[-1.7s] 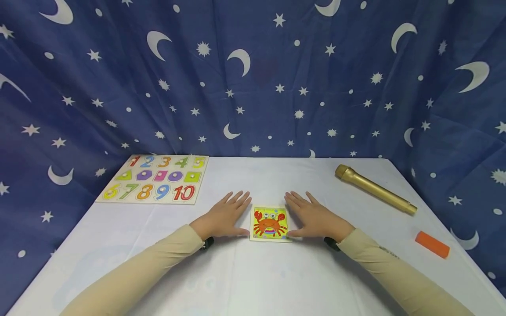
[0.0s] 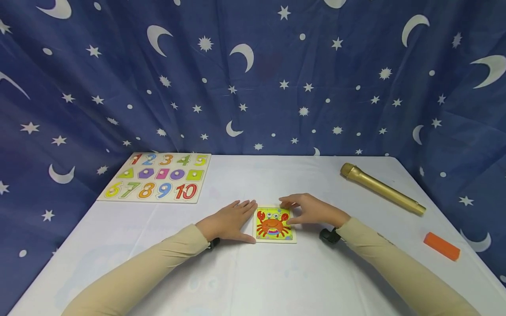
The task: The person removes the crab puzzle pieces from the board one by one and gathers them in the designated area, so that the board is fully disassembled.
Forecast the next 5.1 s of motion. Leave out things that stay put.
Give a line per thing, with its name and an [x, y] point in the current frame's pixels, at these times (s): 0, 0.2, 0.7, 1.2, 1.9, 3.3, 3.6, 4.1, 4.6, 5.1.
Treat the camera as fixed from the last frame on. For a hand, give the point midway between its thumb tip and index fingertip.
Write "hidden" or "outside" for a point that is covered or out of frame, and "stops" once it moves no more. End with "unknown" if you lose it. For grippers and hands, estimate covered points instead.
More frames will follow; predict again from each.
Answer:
right hand: [281, 212] [276, 213] [265, 212] [262, 215] [273, 214] [262, 219] stops

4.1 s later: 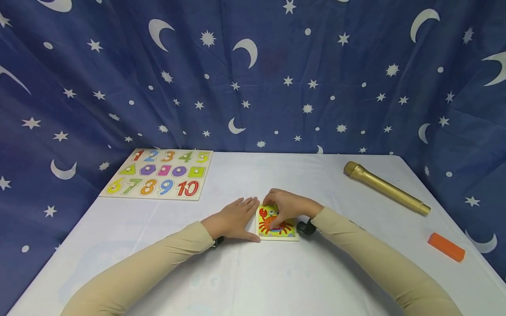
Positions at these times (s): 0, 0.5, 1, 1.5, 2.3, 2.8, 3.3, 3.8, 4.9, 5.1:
yellow jigsaw piece with red crab claw: [264, 212] [264, 212] [264, 212] [264, 211] [264, 211] [264, 211] [265, 210] [265, 205] [261, 170] [258, 169]
right hand: [264, 217] [264, 216] [264, 215] [264, 212] [264, 212] [265, 211] [265, 211] [267, 206] [263, 170] [260, 170]

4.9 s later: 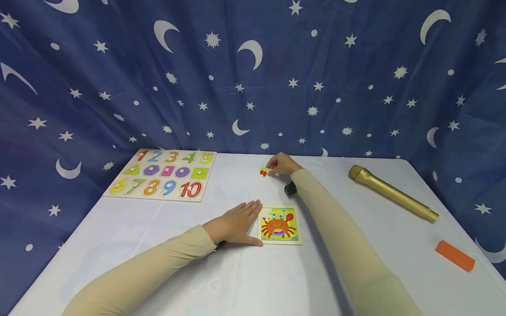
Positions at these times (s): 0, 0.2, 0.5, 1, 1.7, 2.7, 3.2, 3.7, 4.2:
right hand: [267, 172] [264, 172] [260, 172] [265, 170] [278, 203] [274, 215] [274, 214] [277, 214] [278, 214]

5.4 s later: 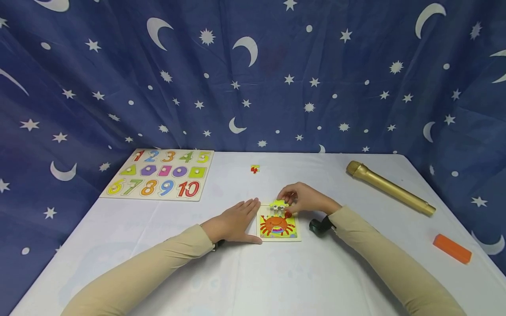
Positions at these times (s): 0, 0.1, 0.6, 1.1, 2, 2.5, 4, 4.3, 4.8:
yellow jigsaw piece with crab eyes: [277, 205] [279, 203] [273, 171] [266, 168] stops
right hand: [280, 206] [281, 202] [274, 172] [268, 170] [266, 169] [265, 169] [287, 213] stops

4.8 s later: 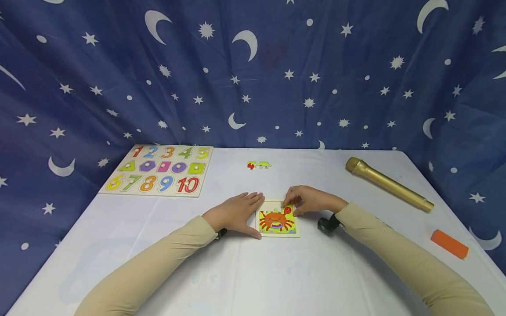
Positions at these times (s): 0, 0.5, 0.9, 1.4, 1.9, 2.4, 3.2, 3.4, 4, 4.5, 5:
yellow jigsaw piece with red crab claw: [288, 210] [288, 211] [288, 210] [288, 208] [288, 208] [288, 207] [287, 206] [288, 206] [289, 205] [290, 201] [291, 187]
right hand: [286, 212] [287, 213] [286, 211] [285, 208] [286, 210] [286, 210] [287, 207] [287, 206] [289, 205] [291, 201] [292, 186]

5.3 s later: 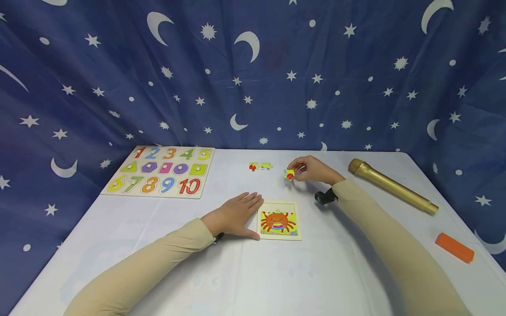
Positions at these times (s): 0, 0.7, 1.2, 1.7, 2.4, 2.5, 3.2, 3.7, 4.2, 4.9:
yellow jigsaw piece with red crab claw: [289, 175] [281, 167] stops
right hand: [290, 174] [281, 167] [279, 167] [279, 167] [285, 171] [288, 175] [274, 214] [269, 218] stops

